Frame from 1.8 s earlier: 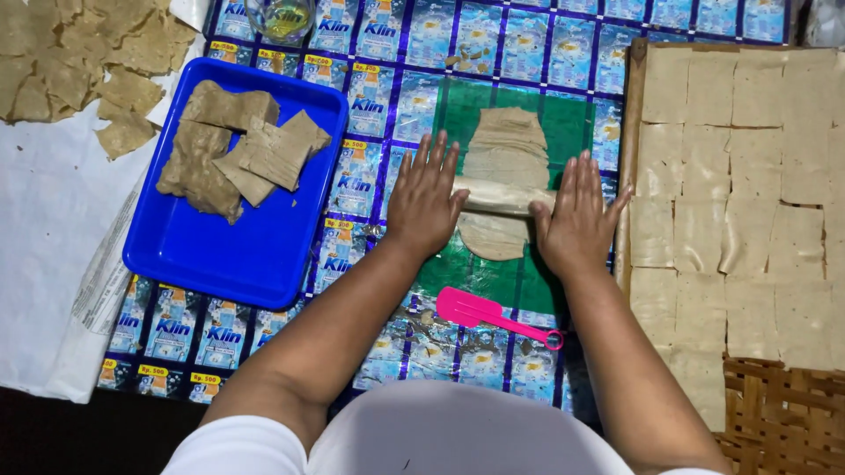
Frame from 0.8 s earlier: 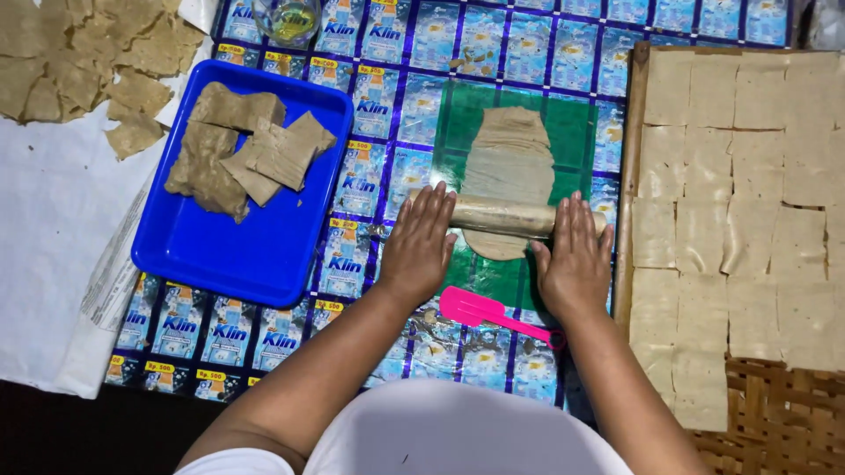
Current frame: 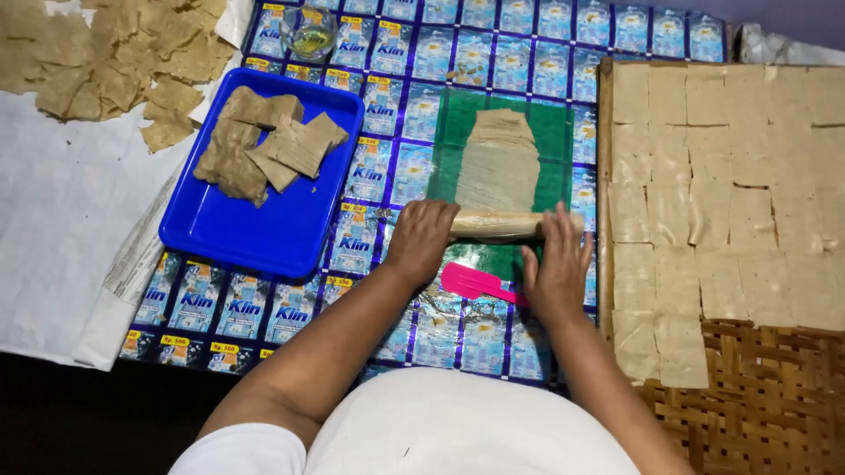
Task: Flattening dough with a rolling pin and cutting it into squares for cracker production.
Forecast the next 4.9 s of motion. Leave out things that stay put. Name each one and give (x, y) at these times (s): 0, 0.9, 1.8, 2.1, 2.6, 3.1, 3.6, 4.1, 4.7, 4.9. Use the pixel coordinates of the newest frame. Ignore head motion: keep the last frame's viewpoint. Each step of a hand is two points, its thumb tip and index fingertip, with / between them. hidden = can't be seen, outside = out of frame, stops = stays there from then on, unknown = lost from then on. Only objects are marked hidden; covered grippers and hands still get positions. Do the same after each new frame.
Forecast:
wooden rolling pin: (494, 224) (395, 156) (398, 154) (400, 155) (399, 155) (396, 153) (397, 154) (391, 158) (390, 167) (390, 167)
pink plastic spatula: (491, 288) (604, 167) (546, 139) (517, 135) (600, 195) (581, 212) (516, 204) (548, 261) (509, 284) (528, 265)
left hand: (453, 239)/(456, 204) (394, 216)/(375, 190) (395, 213)/(375, 187) (393, 214)/(375, 187) (395, 215)/(375, 190) (393, 218)/(373, 193) (390, 220)/(370, 194) (393, 220)/(368, 194) (471, 262)/(482, 241) (479, 267)/(471, 249)
right hand: (524, 247)/(546, 215) (595, 167)/(594, 171) (538, 146)/(538, 144) (505, 143)/(506, 140) (593, 200)/(590, 199) (572, 216)/(570, 221) (510, 215)/(507, 206) (530, 257)/(536, 273) (505, 294)/(514, 290) (523, 270)/(533, 274)

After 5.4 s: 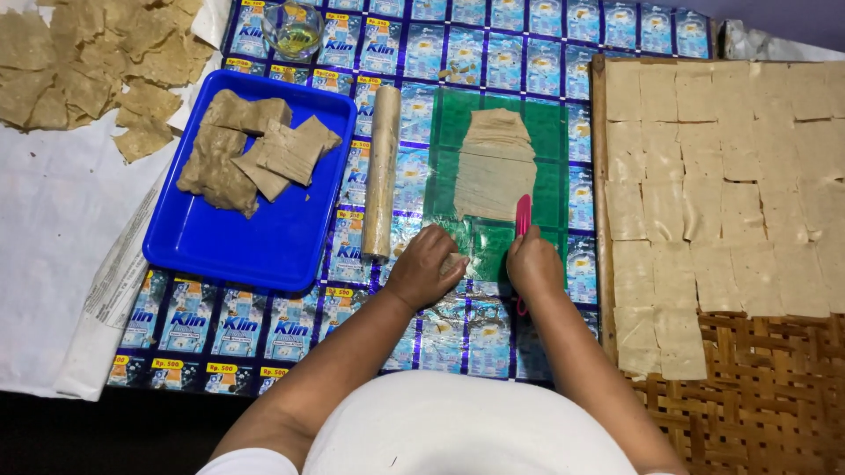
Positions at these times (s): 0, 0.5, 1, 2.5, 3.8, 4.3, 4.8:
pink plastic spatula: (523, 235) (525, 191) (497, 247) (555, 263) (584, 158) (531, 194) (534, 223)
cut dough square: hidden hidden hidden (497, 180) (497, 180) (501, 181) (472, 204)
left hand: (465, 261)/(452, 256) (442, 256)/(457, 240) (457, 254)/(470, 230) (455, 244)/(462, 219) (453, 231)/(459, 204) (450, 178)/(471, 185) (436, 180)/(453, 193)
right hand: (520, 239)/(525, 245) (523, 194)/(529, 200) (493, 253)/(500, 258) (559, 275)/(545, 250) (590, 171)/(592, 166) (533, 193)/(533, 203) (542, 241)/(541, 212)

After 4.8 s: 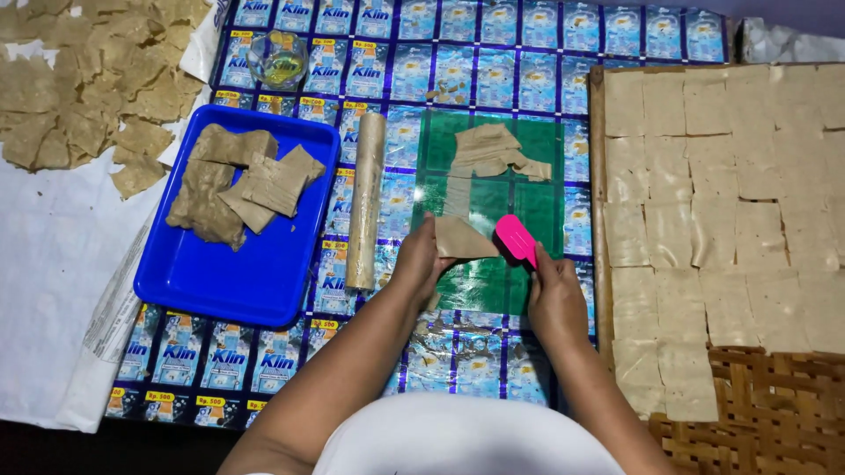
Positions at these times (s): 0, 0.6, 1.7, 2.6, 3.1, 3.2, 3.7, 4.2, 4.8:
pink plastic spatula: (531, 256) (558, 271) (558, 271) (558, 271) (557, 262) (552, 261) (494, 246) (527, 216) (504, 196)
cut dough square: (463, 239) (576, 330) (803, 409) (754, 396) stops
small dough end scrap: (432, 301) (432, 301) (432, 301) (432, 301) (432, 301) (432, 301) (440, 287) (477, 193) hidden
left hand: (426, 213)/(446, 223) (579, 278)/(566, 295) (783, 365)/(783, 363) (705, 325)/(729, 305) (455, 300)/(447, 267) (455, 313)/(444, 277) (442, 306)/(442, 296) (476, 191)/(470, 168) (480, 191)/(479, 161)
right hand: (538, 278)/(537, 247) (645, 339)/(606, 326) (829, 450)/outside (794, 453)/(839, 432) (564, 298)/(566, 272) (566, 288)/(559, 265) (507, 260)/(497, 252) (534, 244)/(531, 224) (514, 252)/(511, 206)

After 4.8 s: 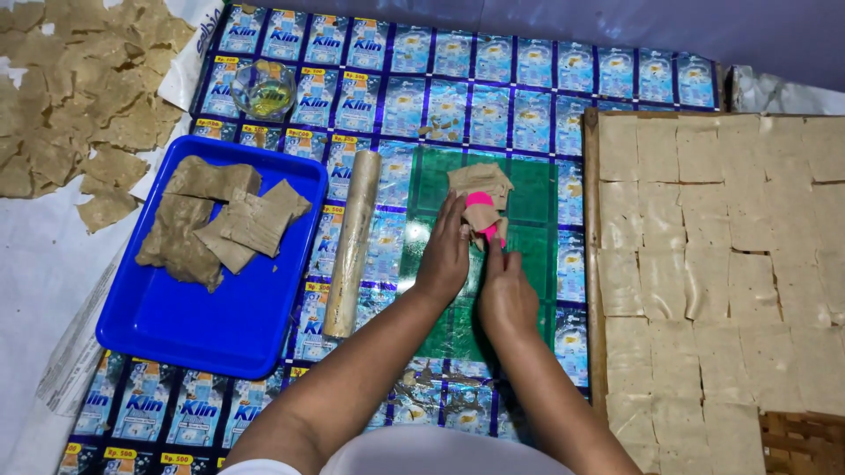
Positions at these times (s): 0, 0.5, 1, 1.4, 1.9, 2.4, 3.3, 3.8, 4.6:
pink plastic spatula: (490, 230) (511, 255) (571, 231) (526, 171) (519, 217) (518, 228) (507, 243) (471, 233) (482, 332)
rolled dough sheet: (481, 194) (479, 186) (484, 189) (478, 185) (485, 214) (483, 213) (473, 214) (485, 213) (488, 217)
left hand: (465, 226)/(464, 196) (511, 251)/(511, 245) (479, 204)/(471, 202) (461, 181)/(457, 148) (480, 233)/(478, 193) (468, 233)/(462, 196) (461, 226)/(459, 202) (457, 222)/(449, 205) (437, 235)/(477, 194)
right hand: (500, 287)/(497, 240) (548, 294)/(516, 258) (610, 270)/(589, 237) (541, 186)/(531, 176) (542, 261)/(524, 223) (517, 263)/(526, 229) (509, 269)/(511, 258) (481, 273)/(482, 237) (496, 357)/(489, 329)

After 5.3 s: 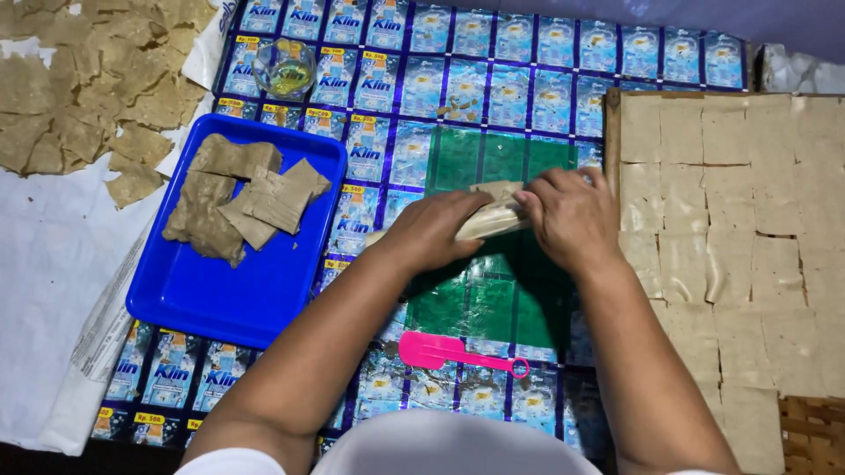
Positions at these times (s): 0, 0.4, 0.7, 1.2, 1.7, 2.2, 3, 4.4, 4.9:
wooden rolling pin: (482, 222) (500, 187) (501, 186) (500, 200) (493, 209) (488, 213) (487, 212) (488, 222) (487, 257)
left hand: (476, 246)/(488, 201) (475, 164)/(454, 163) (468, 161)/(455, 133) (473, 171)/(461, 146) (467, 192)/(454, 166) (458, 210)/(448, 179) (449, 223)/(456, 188) (450, 201)/(445, 171) (453, 255)/(444, 220)
right hand: (518, 196)/(530, 198) (540, 168)/(551, 184) (541, 168)/(545, 137) (542, 183)/(554, 152) (526, 199)/(546, 166) (514, 223)/(545, 185) (524, 241)/(526, 199) (524, 204)/(541, 172) (517, 266)/(549, 227)

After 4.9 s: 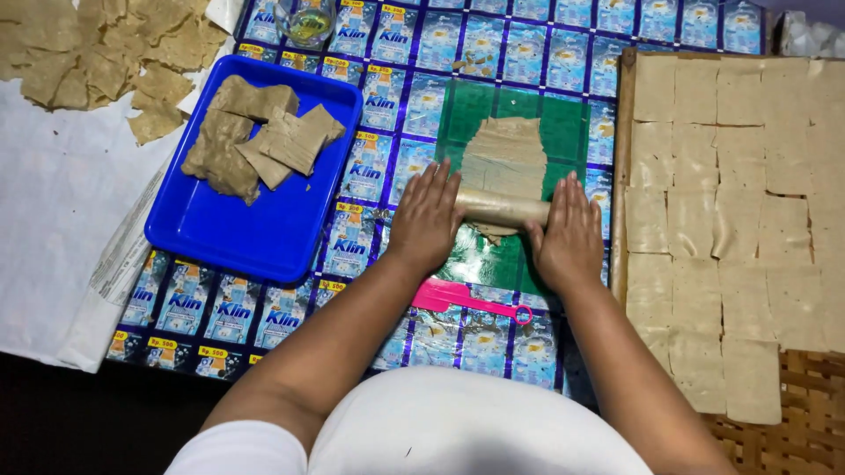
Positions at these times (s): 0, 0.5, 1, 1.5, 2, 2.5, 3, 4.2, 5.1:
wooden rolling pin: (499, 208) (494, 226) (496, 199) (500, 195) (508, 138) (499, 179) (499, 183) (482, 233) (388, 151)
pink plastic spatula: (463, 300) (463, 300) (463, 300) (463, 300) (463, 300) (463, 300) (463, 300) (463, 300) (466, 322)
left hand: (465, 208)/(457, 174) (455, 243)/(447, 204) (468, 197)/(453, 164) (471, 185)/(458, 147) (470, 75)/(453, 38) (464, 164)/(459, 131) (464, 134)/(458, 99) (445, 250)/(443, 213) (390, 215)/(365, 188)
right hand: (528, 222)/(562, 183) (519, 254)/(555, 212) (528, 208)/(563, 170) (530, 190)/(567, 156) (550, 70)/(581, 42) (538, 166)/(551, 134) (535, 130)/(549, 109) (496, 261)/(505, 237) (472, 317)/(464, 316)

